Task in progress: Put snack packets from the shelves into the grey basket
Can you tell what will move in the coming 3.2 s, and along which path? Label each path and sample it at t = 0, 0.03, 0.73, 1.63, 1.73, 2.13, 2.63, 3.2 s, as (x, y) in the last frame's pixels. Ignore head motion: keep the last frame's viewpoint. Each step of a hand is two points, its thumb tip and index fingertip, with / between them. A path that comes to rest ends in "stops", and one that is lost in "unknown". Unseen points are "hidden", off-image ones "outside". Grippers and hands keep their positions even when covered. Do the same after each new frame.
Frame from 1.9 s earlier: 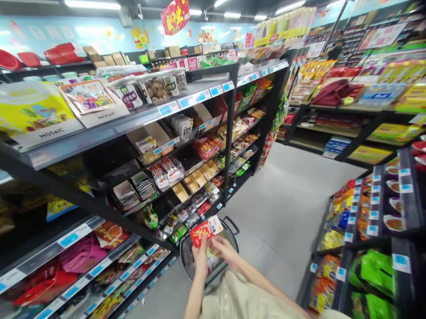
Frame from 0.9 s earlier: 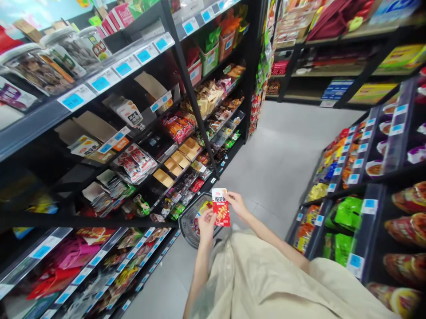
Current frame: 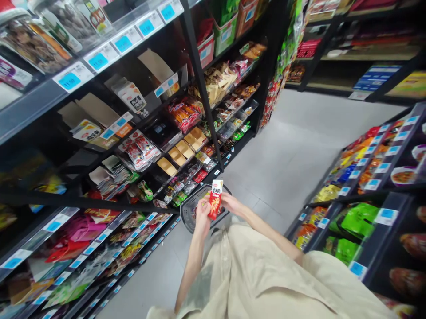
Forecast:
red and white snack packet: (216, 199) (215, 200) (213, 199) (214, 197) (214, 198) (211, 201) (214, 204) (247, 171)
left hand: (211, 202)/(209, 201) (212, 203)/(210, 202) (201, 204)/(217, 205) (216, 206)/(207, 199) (218, 207)/(208, 199) (212, 212)/(206, 208) (204, 200)/(202, 198) (239, 169)/(236, 169)
right hand: (216, 194)/(210, 194) (216, 195)/(209, 194) (214, 198)/(212, 195) (217, 196)/(213, 194) (217, 196)/(213, 194) (211, 197)/(212, 201) (216, 201)/(216, 201) (251, 168)/(250, 169)

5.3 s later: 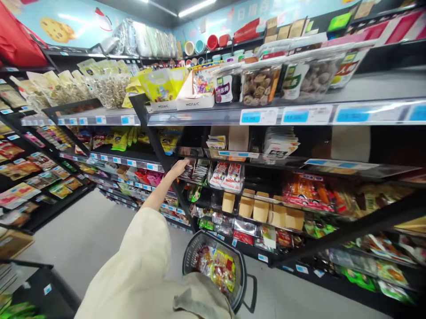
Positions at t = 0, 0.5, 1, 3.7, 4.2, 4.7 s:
small red and orange snack packet: hidden hidden hidden outside (242, 286) (228, 256)
left hand: (182, 168)/(189, 167) (190, 184)/(195, 181) (187, 317)/outside outside (241, 289)/(238, 293) (223, 258)/(222, 263)

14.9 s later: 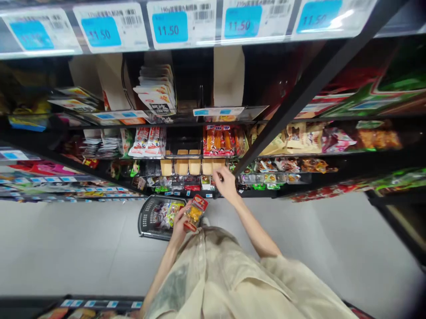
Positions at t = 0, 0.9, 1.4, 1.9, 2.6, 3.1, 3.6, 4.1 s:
small red and orange snack packet: (195, 213) (214, 188) hidden hidden hidden hidden hidden hidden
left hand: (189, 217)/(193, 206) (193, 233)/(191, 229) unknown
right hand: (213, 173)/(211, 175) (211, 187)/(209, 189) unknown

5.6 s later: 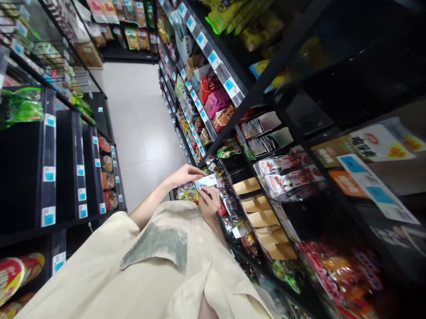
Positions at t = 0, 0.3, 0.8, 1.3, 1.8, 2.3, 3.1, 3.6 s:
small white and blue snack packet: (206, 183) (206, 183) (195, 196) (191, 195) (221, 168) hidden hidden hidden
left hand: (203, 179)/(206, 177) (203, 181)/(206, 178) (190, 195)/(195, 196) (185, 197)/(188, 194) (147, 212)/(148, 212) (141, 227)/(144, 229) (141, 225)/(143, 229) (140, 227)/(141, 232)
right hand: (200, 192)/(195, 189) (202, 193)/(196, 191) (195, 196)/(193, 196) (194, 198)/(194, 196) (224, 170)/(223, 169) (222, 164)/(221, 164) stops

